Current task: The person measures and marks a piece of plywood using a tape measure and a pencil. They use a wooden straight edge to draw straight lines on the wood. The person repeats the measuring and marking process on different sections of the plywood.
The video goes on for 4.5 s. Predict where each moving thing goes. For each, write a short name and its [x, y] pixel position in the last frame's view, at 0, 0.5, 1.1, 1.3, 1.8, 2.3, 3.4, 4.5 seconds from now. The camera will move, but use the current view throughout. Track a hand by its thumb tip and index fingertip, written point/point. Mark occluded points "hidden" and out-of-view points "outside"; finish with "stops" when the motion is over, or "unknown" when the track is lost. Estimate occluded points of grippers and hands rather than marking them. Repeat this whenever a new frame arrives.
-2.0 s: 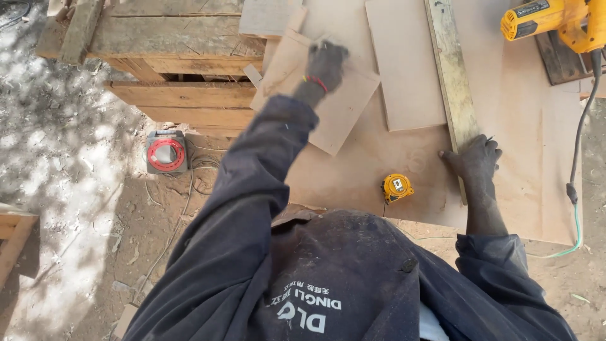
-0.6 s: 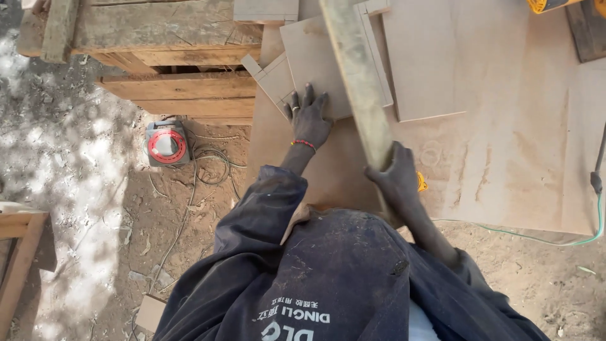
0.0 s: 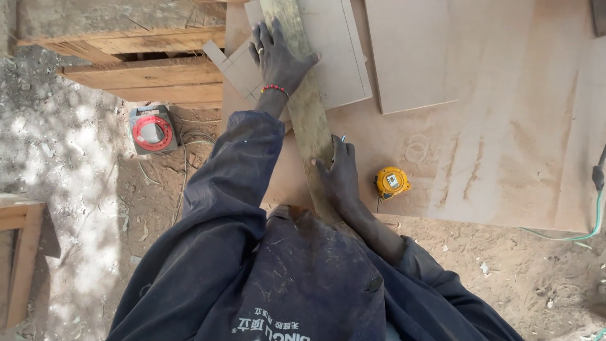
short pencil: [342, 140] [342, 136] [338, 135] [339, 133] [340, 134] [340, 135] [338, 129] [338, 128]
left hand: [319, 56]/[274, 20] [317, 50]/[280, 13] [315, 47]/[285, 15] [316, 47]/[286, 15] [315, 48]/[284, 15] [316, 47]/[283, 16] stops
right hand: [315, 162]/[330, 140] [315, 153]/[330, 134] [314, 153]/[328, 131] [314, 153]/[329, 131] [315, 154]/[330, 131] [315, 155]/[330, 131] [314, 145]/[326, 125] [316, 145]/[326, 125]

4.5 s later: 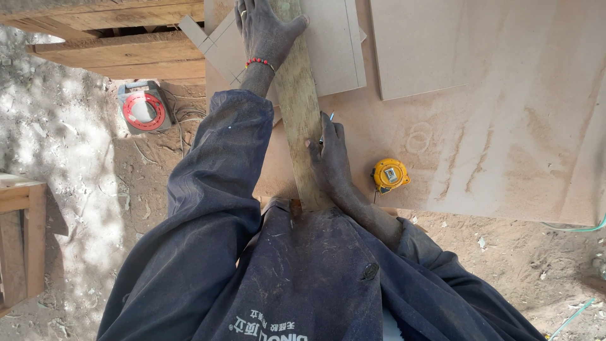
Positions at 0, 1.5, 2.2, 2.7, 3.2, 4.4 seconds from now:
long wooden straight edge: [295, 74] [295, 73] [296, 76] [292, 65] [291, 64] [292, 58]
notched plywood piece with pencil lines: [311, 40] [309, 39] [296, 26] stops
short pencil: [330, 118] [330, 118] [328, 81] [322, 59] hidden [315, 34]
left hand: [306, 21]/outside [303, 19]/outside [296, 7]/outside [289, 10]/outside stops
right hand: [305, 140]/[318, 113] [302, 140]/[316, 114] [327, 78]/[321, 79] [322, 60]/[319, 68] unknown

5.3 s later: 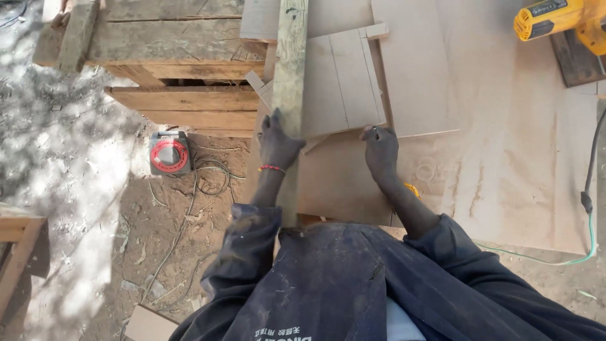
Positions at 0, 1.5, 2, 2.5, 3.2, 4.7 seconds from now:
long wooden straight edge: [289, 81] [308, 78] [350, 92] [340, 101] [354, 104] [351, 112]
notched plywood piece with pencil lines: [329, 85] [326, 90] [321, 98] stops
short pencil: [375, 134] [356, 135] [393, 150] [373, 167] [375, 171] [372, 173]
left hand: [302, 144]/[278, 108] [329, 116]/[299, 89] [323, 150]/[318, 128] [294, 135]/[293, 118] [367, 101]/[336, 68] [363, 104]/[334, 70]
right hand: [368, 127]/[365, 140] [350, 127]/[349, 131] [376, 153]/[379, 158] [358, 164]/[360, 171] [365, 167]/[361, 171] [363, 170]/[363, 175]

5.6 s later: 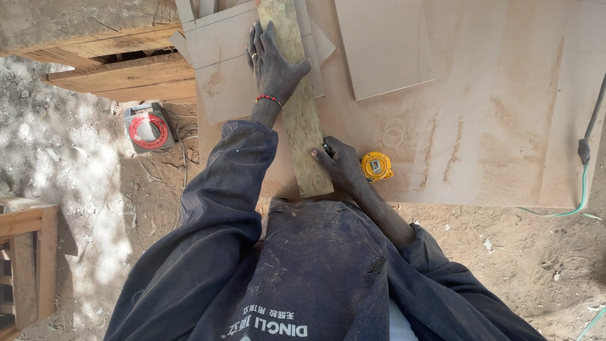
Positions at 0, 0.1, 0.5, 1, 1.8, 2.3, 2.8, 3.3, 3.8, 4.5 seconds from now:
long wooden straight edge: [295, 78] [295, 77] [295, 77] [295, 79] [295, 79] [292, 74] [293, 74] [295, 76] [294, 79] [408, 2]
short pencil: [327, 149] [326, 147] [326, 148] [327, 147] [328, 147] [353, 79] [313, 32] [320, 42] [331, 134] hidden
left hand: [307, 64]/[270, 24] [307, 63]/[271, 24] [307, 63]/[272, 25] [307, 62]/[273, 25] [307, 61]/[273, 25] [302, 54]/[272, 24] [293, 45]/[275, 26] [294, 47]/[275, 26] [293, 44]/[273, 25] [209, 112]/[186, 106]
right hand: [313, 149]/[318, 150] [314, 149]/[318, 149] [314, 149]/[320, 150] [314, 149]/[319, 151] [314, 149]/[318, 150] [348, 75]/[339, 92] [317, 26]/[309, 35] [315, 41]/[319, 53] [334, 134]/[327, 124] [462, 41]/[466, 27]

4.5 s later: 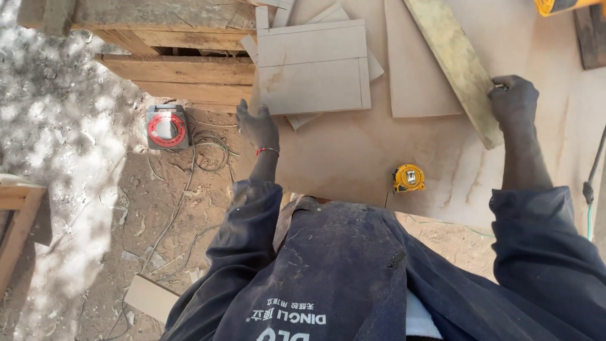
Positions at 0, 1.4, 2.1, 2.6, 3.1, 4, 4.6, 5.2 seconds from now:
long wooden straight edge: [448, 49] [433, 56] stops
short pencil: hidden [312, 98] [317, 93] [317, 93] [318, 94] [320, 95] [324, 86] [323, 87]
left hand: [264, 105]/[244, 97] [295, 133]/[282, 121] stops
right hand: [491, 86]/[494, 76] [307, 101]/[305, 102] [313, 94]/[309, 94] [313, 94]/[309, 93] [314, 95]/[310, 96] [314, 96]/[310, 97] [319, 87]/[317, 88] [318, 90]/[315, 92]

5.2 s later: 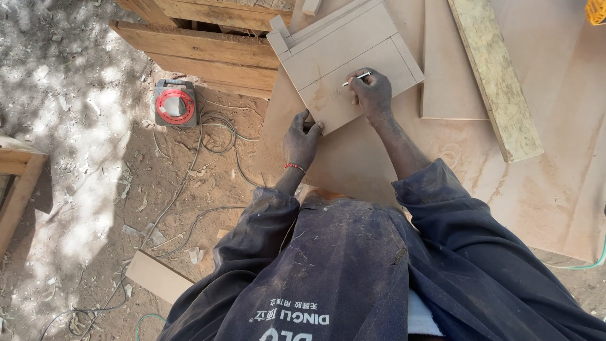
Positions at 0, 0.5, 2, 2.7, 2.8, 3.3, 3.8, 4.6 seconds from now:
notched plywood piece with pencil lines: [350, 65] [352, 64] [350, 66] [350, 64] [350, 67] [350, 64] [346, 64] [333, 56]
short pencil: [356, 79] [354, 82] [363, 76] [366, 77] [371, 78] [383, 106] [426, 152] [415, 90]
left hand: [322, 123]/[308, 111] [323, 124]/[309, 111] [322, 124]/[309, 111] [321, 124]/[308, 111] [322, 123]/[308, 111] [322, 122]/[310, 111] [324, 115]/[311, 113] [311, 105]/[307, 106]
right hand: [351, 82]/[347, 83] [349, 83]/[345, 84] [356, 78]/[352, 77] [361, 79]/[356, 79] [364, 79]/[360, 79] [376, 105]/[373, 107] [419, 143]/[409, 139] [399, 89]/[415, 76]

